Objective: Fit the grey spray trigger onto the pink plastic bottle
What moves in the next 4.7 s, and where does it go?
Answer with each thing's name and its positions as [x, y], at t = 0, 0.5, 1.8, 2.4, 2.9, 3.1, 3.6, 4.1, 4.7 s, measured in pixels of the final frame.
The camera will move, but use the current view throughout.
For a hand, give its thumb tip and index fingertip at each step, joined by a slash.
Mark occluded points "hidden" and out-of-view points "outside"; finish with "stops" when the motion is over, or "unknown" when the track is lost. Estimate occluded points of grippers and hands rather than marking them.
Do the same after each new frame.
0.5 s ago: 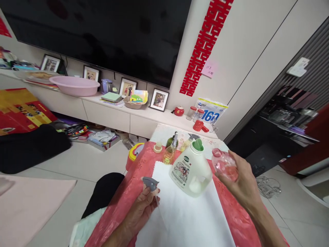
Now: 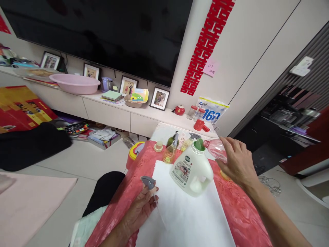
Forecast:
pink clear plastic bottle: [217, 149] [214, 147] [213, 145] [213, 144] [212, 144] stops
right hand: [219, 155]/[220, 139] [220, 153]/[217, 137] [223, 151]/[215, 136] [222, 151]/[215, 135] [223, 151]/[214, 136] [222, 150]/[214, 135] [223, 150]/[213, 135] [223, 148]/[213, 134] [223, 145]/[211, 133]

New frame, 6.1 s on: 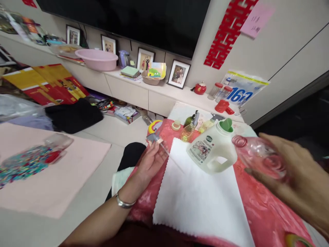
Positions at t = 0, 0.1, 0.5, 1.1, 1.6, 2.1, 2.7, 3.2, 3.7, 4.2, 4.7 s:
grey spray trigger with pink nozzle: [154, 138] [151, 136] [153, 135] [175, 153] [177, 154] [178, 154] [178, 154] [181, 152] [181, 153] [181, 156] [179, 157]
pink clear plastic bottle: [261, 158] [236, 171] [199, 181] [191, 181] [189, 183] [187, 187] [187, 185] [187, 187] [187, 187] stops
left hand: [160, 143]/[160, 141] [157, 141]/[158, 138] [160, 139]/[161, 137] [182, 162]/[185, 159] [182, 164]/[185, 157] [182, 162]/[186, 159] [180, 158]/[183, 160] [183, 162]/[184, 161] [185, 163]/[184, 162] [186, 163]/[185, 159] [190, 165]/[186, 164]
right hand: [246, 161]/[254, 137] [228, 178]/[233, 153] [197, 188]/[201, 168] [184, 186]/[196, 165] [184, 188]/[194, 166] [184, 190]/[191, 168] [182, 186]/[192, 167] [184, 187]/[190, 168] [184, 187]/[191, 168] [184, 187]/[190, 169] [184, 190]/[189, 170]

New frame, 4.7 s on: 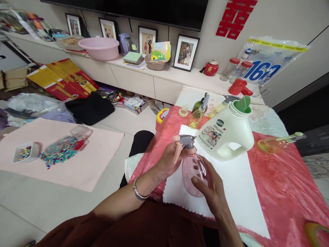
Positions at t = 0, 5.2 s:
left hand: [197, 150]/[193, 150] [147, 115]/[156, 109]

